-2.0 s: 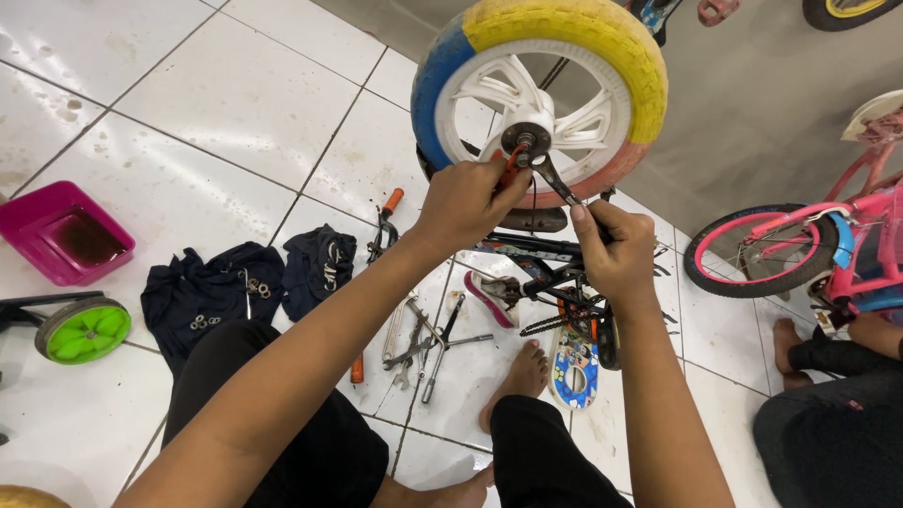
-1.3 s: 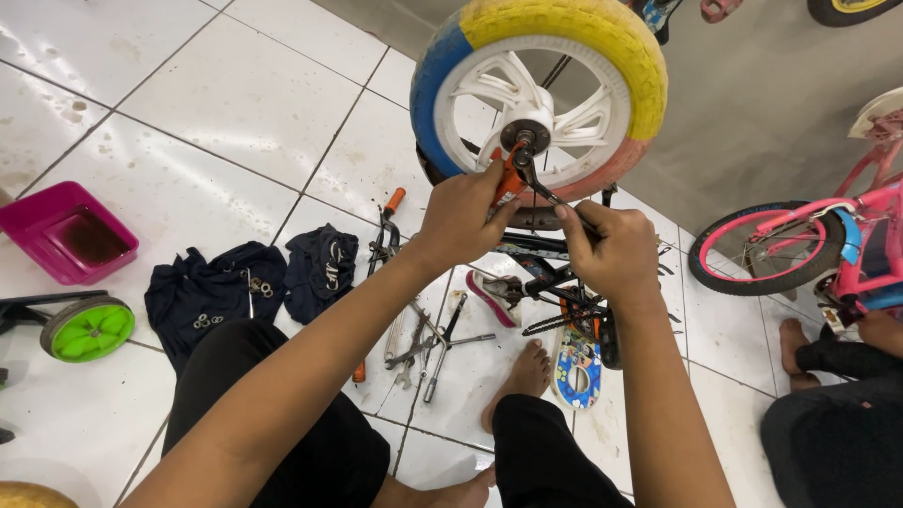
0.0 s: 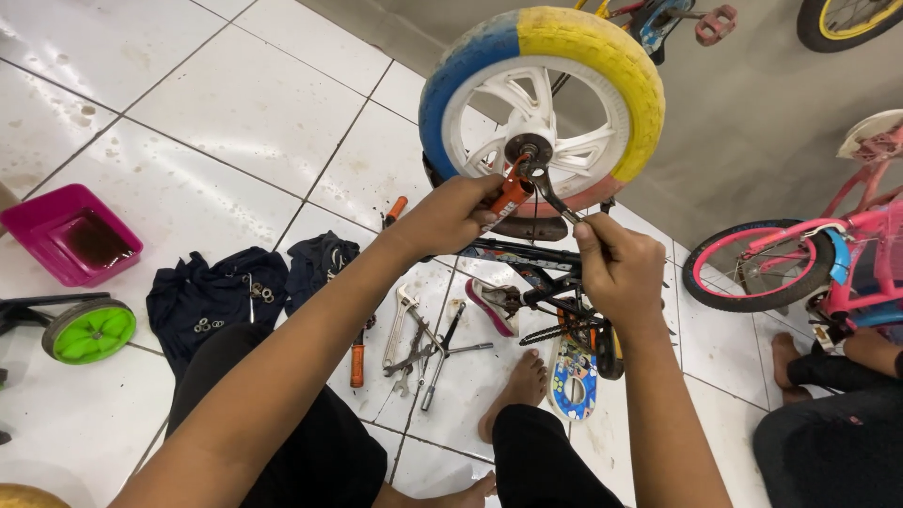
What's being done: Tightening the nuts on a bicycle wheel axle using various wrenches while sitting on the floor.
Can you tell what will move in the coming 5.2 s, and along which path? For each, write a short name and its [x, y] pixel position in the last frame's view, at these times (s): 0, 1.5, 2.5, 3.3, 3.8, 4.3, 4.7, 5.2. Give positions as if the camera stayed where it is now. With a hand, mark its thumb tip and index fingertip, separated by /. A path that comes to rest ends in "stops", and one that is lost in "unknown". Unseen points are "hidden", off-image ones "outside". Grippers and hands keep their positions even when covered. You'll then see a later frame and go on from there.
metal ring wrench: [576, 220] [500, 236] [578, 217] [563, 212] [566, 211] [565, 210] [570, 217] [561, 226]
left hand: [491, 218]/[510, 199] [494, 223]/[514, 201] [510, 210]/[512, 193] [504, 171]/[516, 183] stops
right hand: [584, 224]/[577, 243] [491, 234]/[482, 263] [587, 216]/[577, 245] [572, 204]/[554, 242] [576, 202]/[554, 240] [576, 204]/[555, 240] [581, 214]/[559, 246] [569, 222]/[556, 251]

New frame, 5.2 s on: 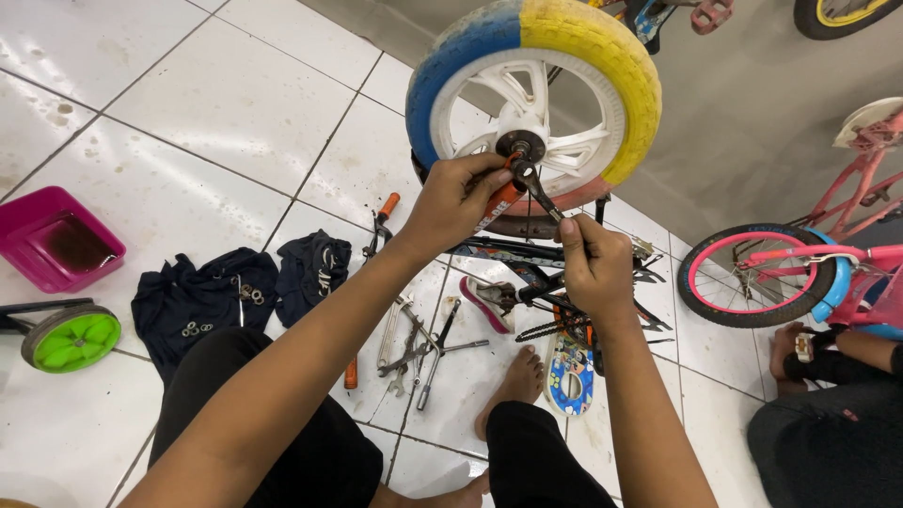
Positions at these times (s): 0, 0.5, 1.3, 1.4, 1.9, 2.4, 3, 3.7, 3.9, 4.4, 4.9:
metal ring wrench: [560, 222] [559, 221] [507, 232] [492, 230] [570, 222] [563, 218] [541, 224] [556, 227] [557, 225] [553, 220] [503, 232]
right hand: [569, 218]/[555, 248] [568, 216]/[557, 248] [508, 228]/[485, 257] [486, 228]/[468, 256] [577, 218]/[569, 232] [568, 216]/[569, 225] [546, 225]/[538, 242] [562, 223]/[547, 241] [562, 221]/[554, 240] [557, 214]/[553, 241] [501, 228]/[484, 255]

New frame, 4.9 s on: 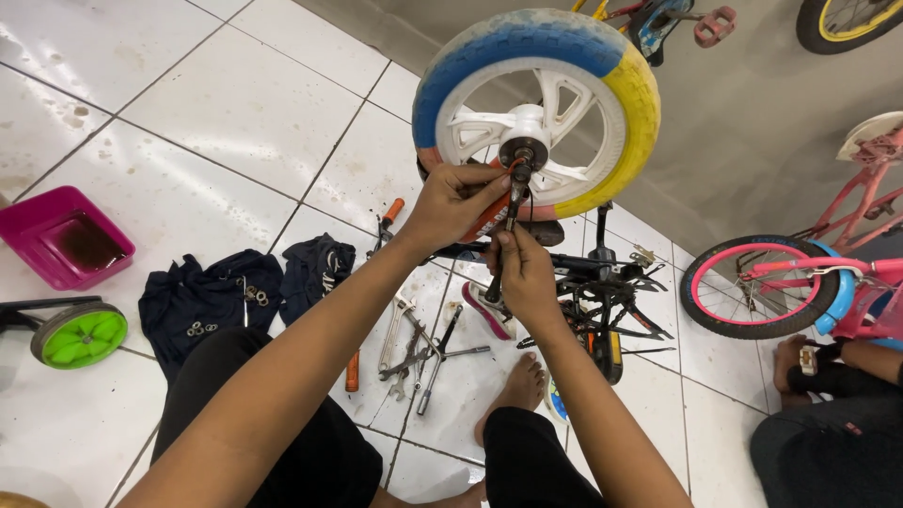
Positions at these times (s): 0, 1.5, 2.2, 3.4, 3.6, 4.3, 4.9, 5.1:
metal ring wrench: [508, 234] [550, 225] [477, 253] [522, 202] [525, 204] [524, 200] [520, 213] [521, 213]
right hand: [506, 231]/[489, 257] [556, 227]/[549, 230] [478, 254]/[469, 270] [505, 185]/[522, 183] [510, 184]/[524, 183] [504, 179]/[525, 183] [512, 176]/[515, 173] [515, 178]/[518, 187]

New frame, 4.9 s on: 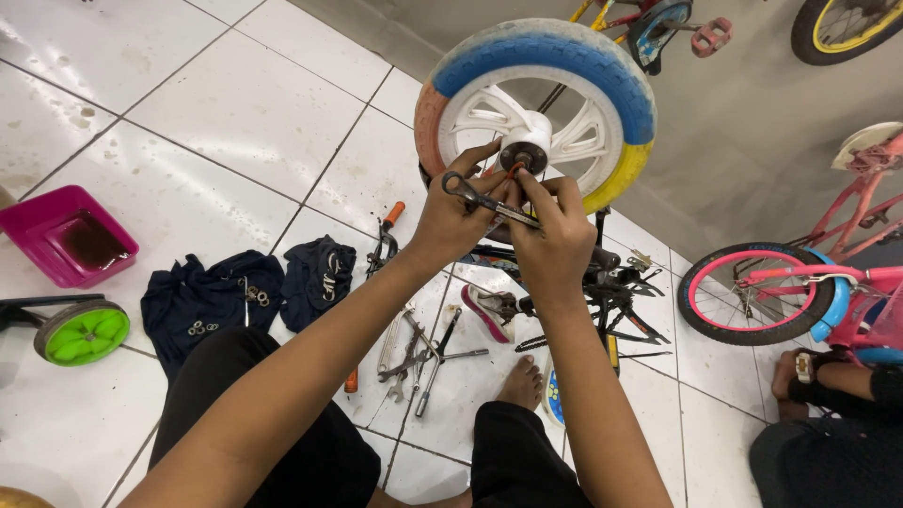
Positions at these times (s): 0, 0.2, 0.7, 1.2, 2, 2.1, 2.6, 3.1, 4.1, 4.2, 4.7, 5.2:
metal ring wrench: [522, 217] [523, 217] [532, 229] [533, 220] [532, 231] [532, 227] [535, 230] [538, 234] [530, 232] [531, 228] [541, 229] [539, 227]

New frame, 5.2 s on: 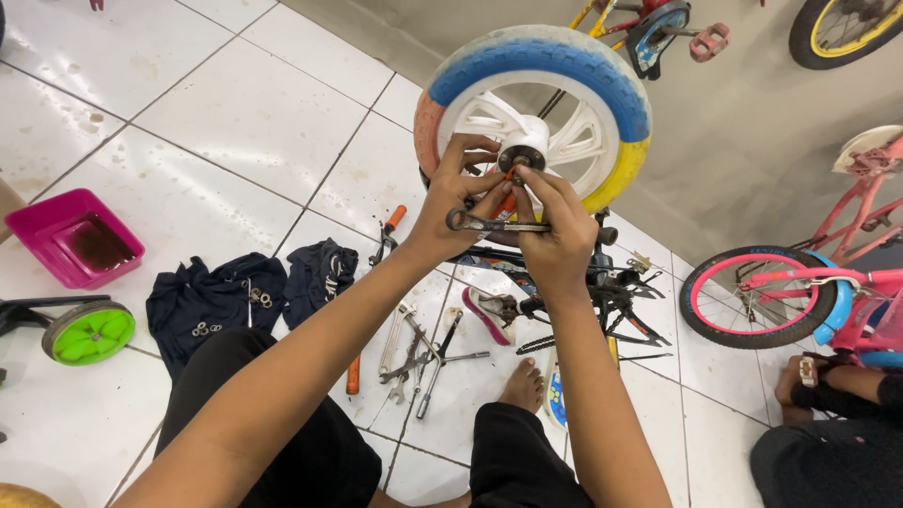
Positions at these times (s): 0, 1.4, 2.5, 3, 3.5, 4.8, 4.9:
metal ring wrench: [533, 227] [537, 231] [533, 227] [527, 228] [526, 219] [557, 235] [555, 234]
right hand: [518, 185]/[519, 169] [520, 189]/[533, 176] [517, 186]/[517, 177] [510, 184]/[511, 176] [510, 179]/[516, 175] [553, 234]/[556, 244] [549, 231]/[554, 245]

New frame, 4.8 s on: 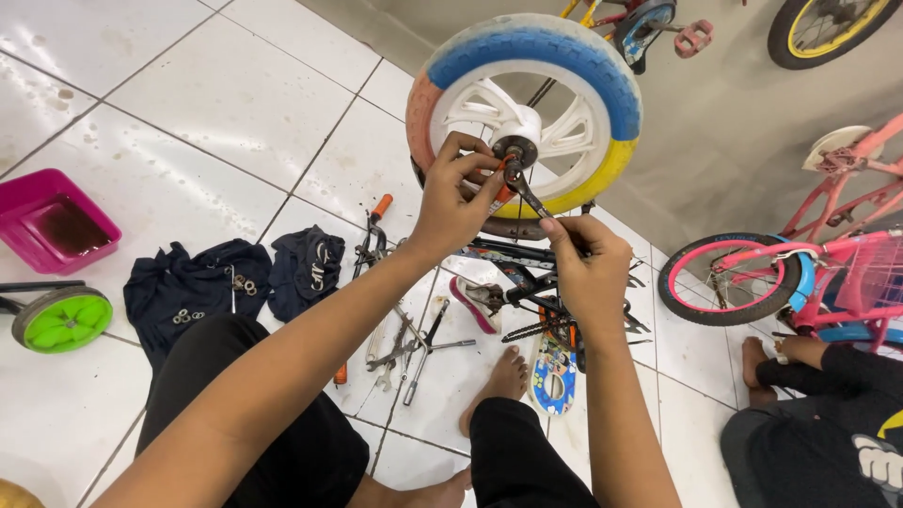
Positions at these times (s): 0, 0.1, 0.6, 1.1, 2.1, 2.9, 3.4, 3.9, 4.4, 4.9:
metal ring wrench: [550, 222] [549, 221] [523, 230] [500, 225] [563, 211] [532, 216] [542, 205] [538, 219] [530, 213] [540, 219]
right hand: [547, 220]/[549, 231] [543, 217]/[548, 231] [517, 224]/[511, 248] [499, 225]/[483, 241] [557, 212]/[567, 212] [508, 214]/[519, 238] [512, 181]/[505, 164] [506, 172]/[513, 173] [518, 172]/[508, 168] [513, 174]/[517, 172]

